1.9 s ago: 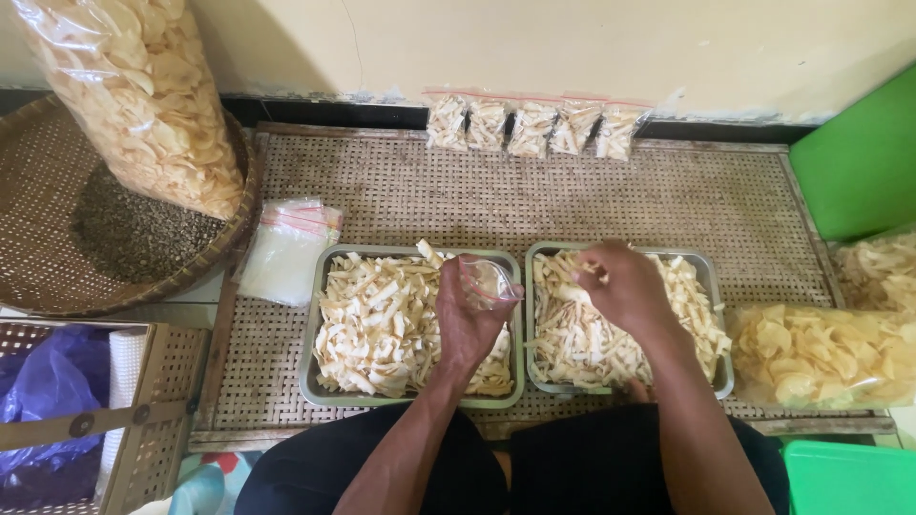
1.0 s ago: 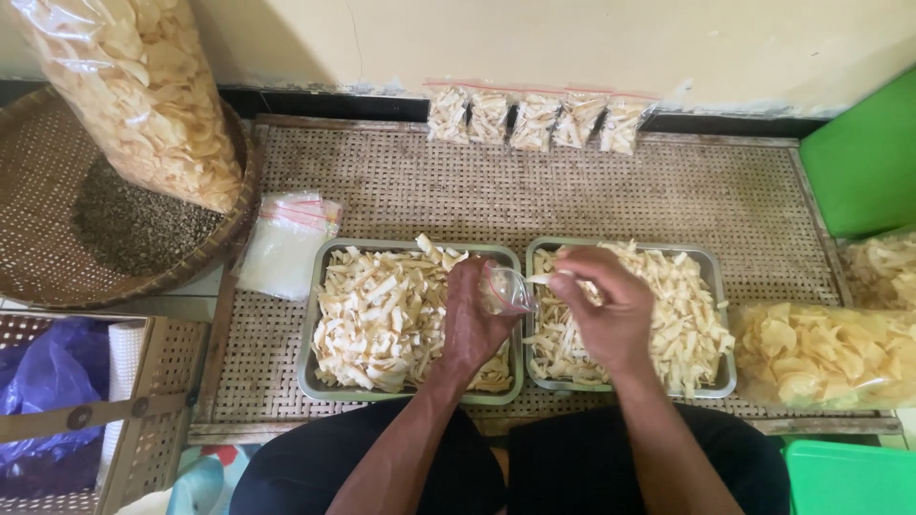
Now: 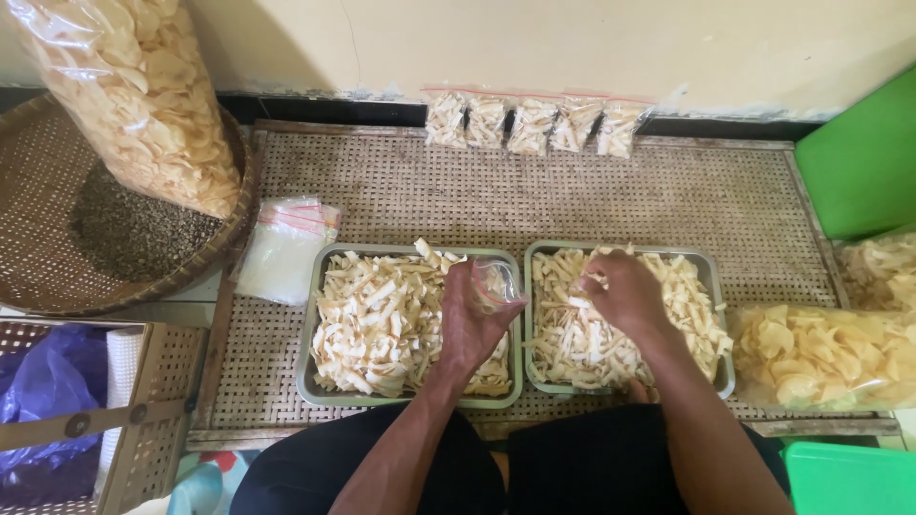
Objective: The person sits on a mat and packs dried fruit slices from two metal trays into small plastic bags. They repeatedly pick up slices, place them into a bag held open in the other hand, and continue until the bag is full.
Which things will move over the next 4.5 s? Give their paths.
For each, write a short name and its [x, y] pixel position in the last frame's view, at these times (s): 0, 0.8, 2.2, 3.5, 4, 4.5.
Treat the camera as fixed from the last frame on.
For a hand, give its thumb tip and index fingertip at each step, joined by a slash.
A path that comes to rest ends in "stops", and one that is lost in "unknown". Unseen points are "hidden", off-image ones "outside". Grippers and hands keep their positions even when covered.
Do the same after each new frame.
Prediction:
small clear zip bag: [494, 285] [497, 287] [500, 289] [512, 302] stops
pale dried slice: hidden hidden [575, 301] [530, 306] [513, 301] hidden
left hand: [527, 301]/[484, 265] [527, 309]/[486, 269] [527, 308]/[487, 272] [533, 322]/[504, 281] stops
right hand: [584, 282]/[586, 274] [618, 289]/[613, 276] [599, 303]/[596, 304] [546, 291]/[530, 287] [520, 289]/[515, 289] [523, 297]/[507, 299]

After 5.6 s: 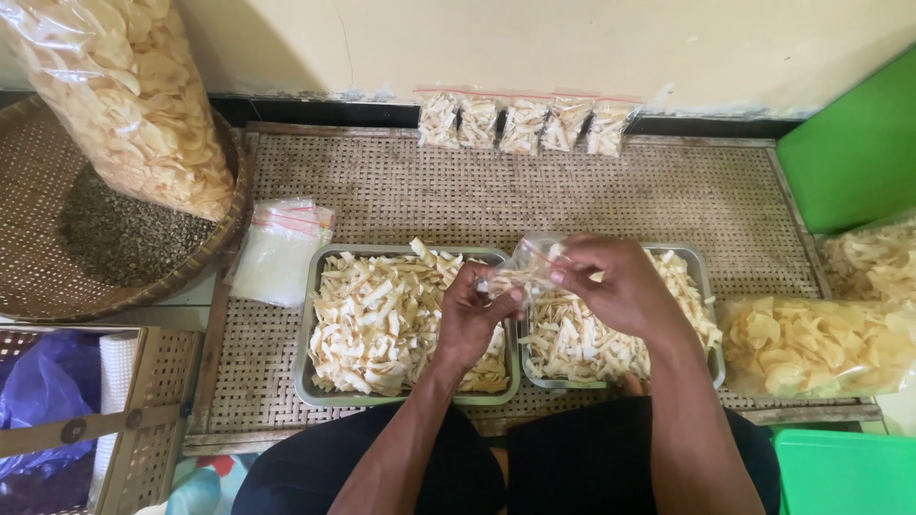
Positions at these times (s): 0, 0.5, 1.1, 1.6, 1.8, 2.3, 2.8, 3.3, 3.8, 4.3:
small clear zip bag: [524, 269] [523, 272] [509, 278] [504, 290] [495, 284] [499, 288] [505, 292] [512, 300] stops
long pale dried slice: hidden hidden hidden hidden hidden hidden [586, 275] [557, 295] hidden hidden
left hand: [518, 292]/[500, 273] [525, 304]/[503, 260] [563, 322]/[505, 243] [544, 312]/[507, 257] [537, 308]/[492, 259] [538, 304]/[495, 261] [542, 309]/[500, 264] [541, 320]/[506, 268] stops
right hand: [558, 280]/[552, 282] [549, 285]/[539, 270] [522, 293]/[520, 305] [527, 317]/[512, 294] [582, 284]/[575, 267] [556, 294]/[548, 280] [585, 279]/[585, 272] [579, 313]/[573, 302] [530, 298]/[529, 297] [518, 292]/[522, 293]

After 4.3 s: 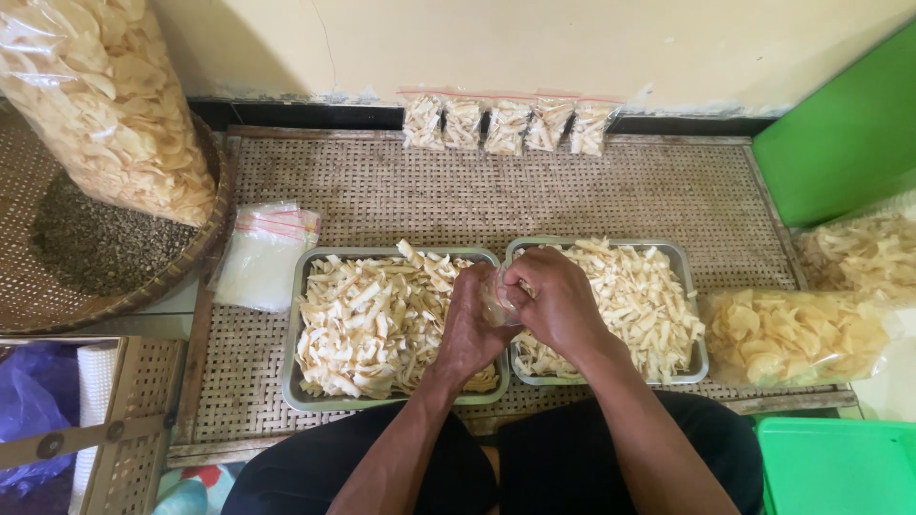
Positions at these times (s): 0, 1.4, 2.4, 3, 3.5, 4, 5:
short pale dried slice: hidden hidden hidden [594, 279] [519, 293] hidden hidden
left hand: [531, 323]/[498, 271] [534, 317]/[502, 271] [513, 311]/[500, 278] [523, 332]/[515, 286] [530, 331]/[512, 302] [544, 341]/[527, 310] [537, 342]/[522, 312]
right hand: [506, 291]/[509, 292] [534, 296]/[522, 300] [578, 305]/[573, 297] [590, 287]/[590, 271] [531, 300]/[524, 284] [532, 326]/[512, 330] [509, 324]/[497, 302]

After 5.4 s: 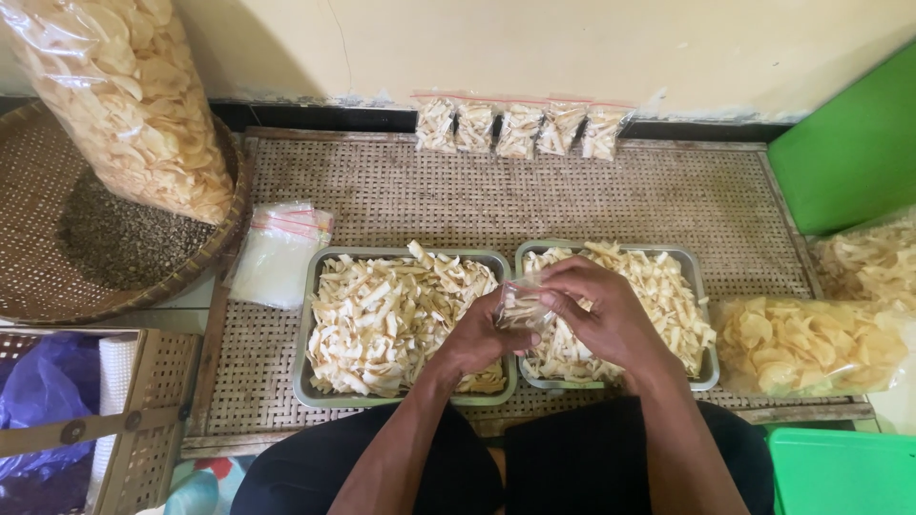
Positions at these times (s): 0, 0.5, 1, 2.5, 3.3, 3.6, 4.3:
small clear zip bag: [521, 305] [530, 293] [515, 293] [503, 296] [511, 303] [509, 301] [519, 303]
pale dried slice: hidden hidden hidden hidden [518, 307] [538, 296] hidden
left hand: [542, 344]/[544, 300] [543, 333]/[544, 300] [555, 339]/[520, 270] [540, 323]/[496, 267] [530, 323]/[509, 272] [516, 323]/[505, 270] [527, 327]/[513, 280]
right hand: [543, 293]/[535, 295] [549, 293]/[556, 314] [523, 324]/[528, 327] [606, 307]/[614, 303] [536, 312]/[526, 304] [557, 302]/[550, 294] [551, 293]/[544, 291]

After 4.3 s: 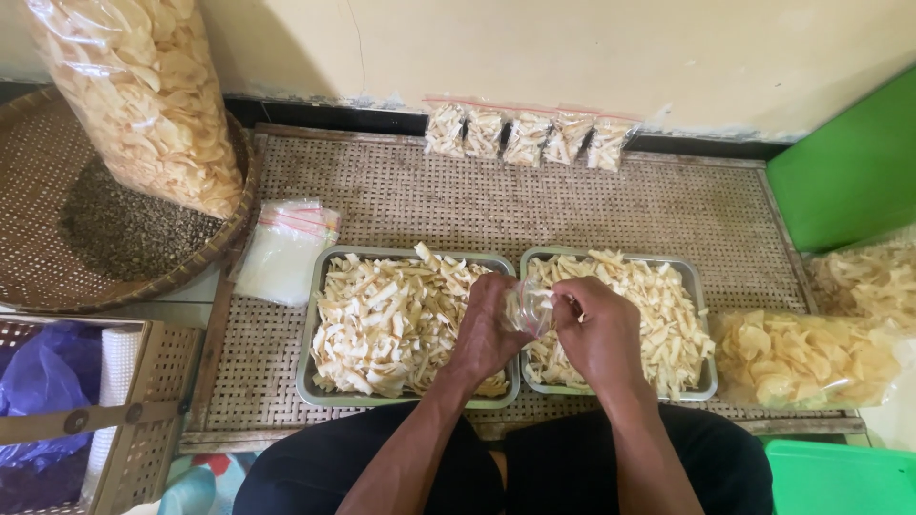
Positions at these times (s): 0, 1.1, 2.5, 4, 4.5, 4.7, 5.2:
small clear zip bag: [527, 308] [510, 296] [556, 286] [522, 292] [528, 299] [537, 302] [545, 310]
wide pale dried slice: hidden hidden hidden hidden [618, 300] [608, 306] [543, 307]
left hand: [533, 331]/[520, 285] [547, 333]/[509, 268] [583, 310]/[583, 292] [571, 320]/[522, 269] [571, 325]/[532, 279] [574, 333]/[533, 281] [573, 335]/[544, 286]
right hand: [559, 298]/[553, 296] [530, 325]/[513, 306] [588, 301]/[571, 302] [605, 308]/[611, 304] [632, 304]/[628, 294] [631, 313]/[631, 300] [558, 308]/[558, 300]

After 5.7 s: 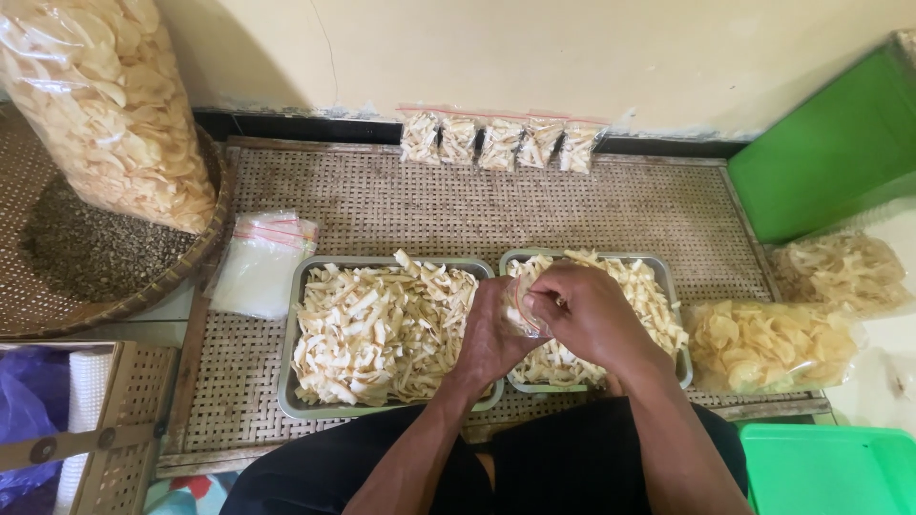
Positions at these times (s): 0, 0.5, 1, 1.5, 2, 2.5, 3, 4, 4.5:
small clear zip bag: [521, 308] [522, 304] [517, 300] [511, 294] [504, 293] [511, 303] [506, 310] [510, 309] [516, 314]
small pale dried slice: hidden hidden hidden hidden [568, 318] [580, 318] [585, 311] [594, 284] [527, 294]
left hand: [557, 329]/[520, 282] [548, 332]/[519, 279] [545, 331]/[516, 278] [539, 319]/[503, 274] [538, 318]/[497, 276] [550, 330]/[507, 274] [515, 307]/[525, 270] [527, 325]/[521, 298] [526, 325]/[525, 301]
right hand: [532, 305]/[536, 312] [543, 334]/[547, 339] [524, 340]/[536, 338] [566, 282]/[564, 282] [573, 331]/[566, 320] [588, 309]/[585, 297] [586, 316]/[589, 304] [613, 277]/[609, 266] [536, 278]/[527, 280]

